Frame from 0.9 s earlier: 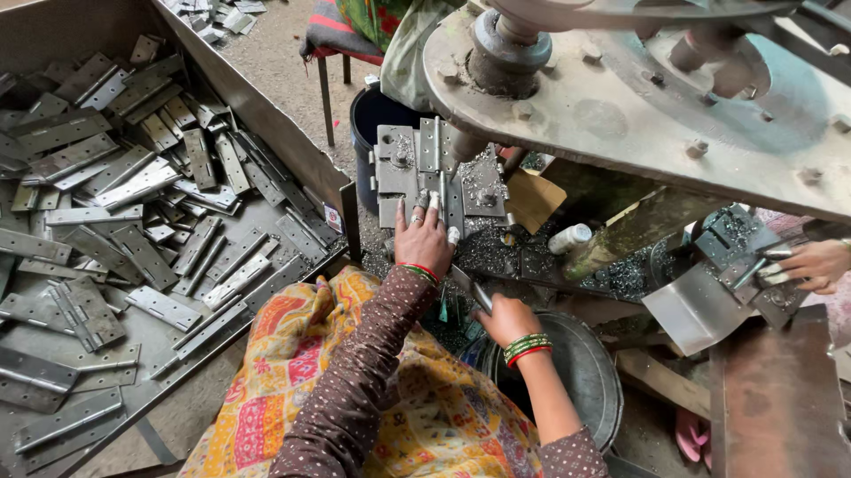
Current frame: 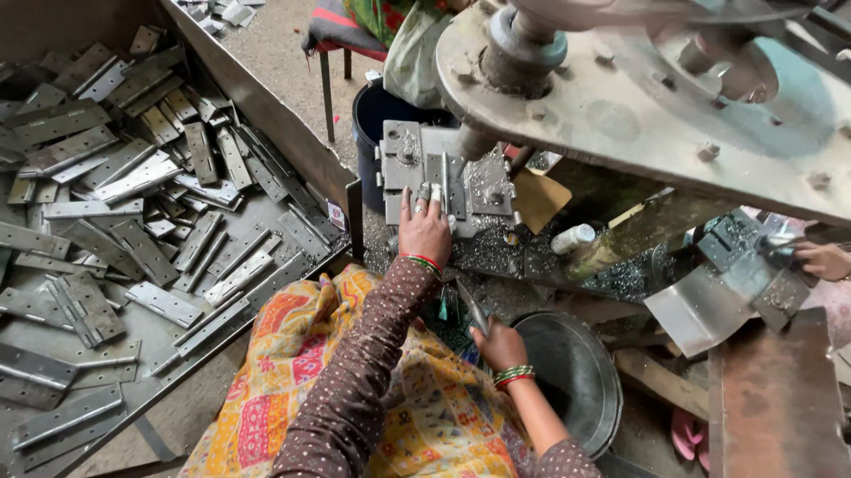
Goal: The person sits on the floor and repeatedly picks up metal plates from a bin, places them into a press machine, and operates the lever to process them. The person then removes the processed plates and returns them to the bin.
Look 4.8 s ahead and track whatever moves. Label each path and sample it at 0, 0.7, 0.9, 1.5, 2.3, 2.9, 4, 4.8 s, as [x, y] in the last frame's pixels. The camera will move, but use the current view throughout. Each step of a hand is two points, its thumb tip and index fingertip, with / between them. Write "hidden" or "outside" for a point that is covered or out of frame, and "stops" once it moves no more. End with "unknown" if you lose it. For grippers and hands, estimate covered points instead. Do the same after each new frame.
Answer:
steel hinge plate: [444, 183] [441, 181] [438, 168] [435, 183] [433, 230] [421, 210] [440, 209] [439, 183]
left hand: [439, 226]/[435, 217] [439, 223]/[436, 223] [436, 215]/[436, 214] [436, 232]/[434, 227] [418, 232]/[417, 217] [411, 224]/[400, 199] [438, 238]/[433, 229] [438, 223]/[435, 223]
right hand: [469, 335]/[487, 338] [467, 337]/[488, 339] [472, 330]/[494, 331] [480, 318]/[495, 318] [501, 301]/[508, 301] [500, 301]/[508, 306] [469, 329]/[491, 330] [472, 331]/[495, 329]

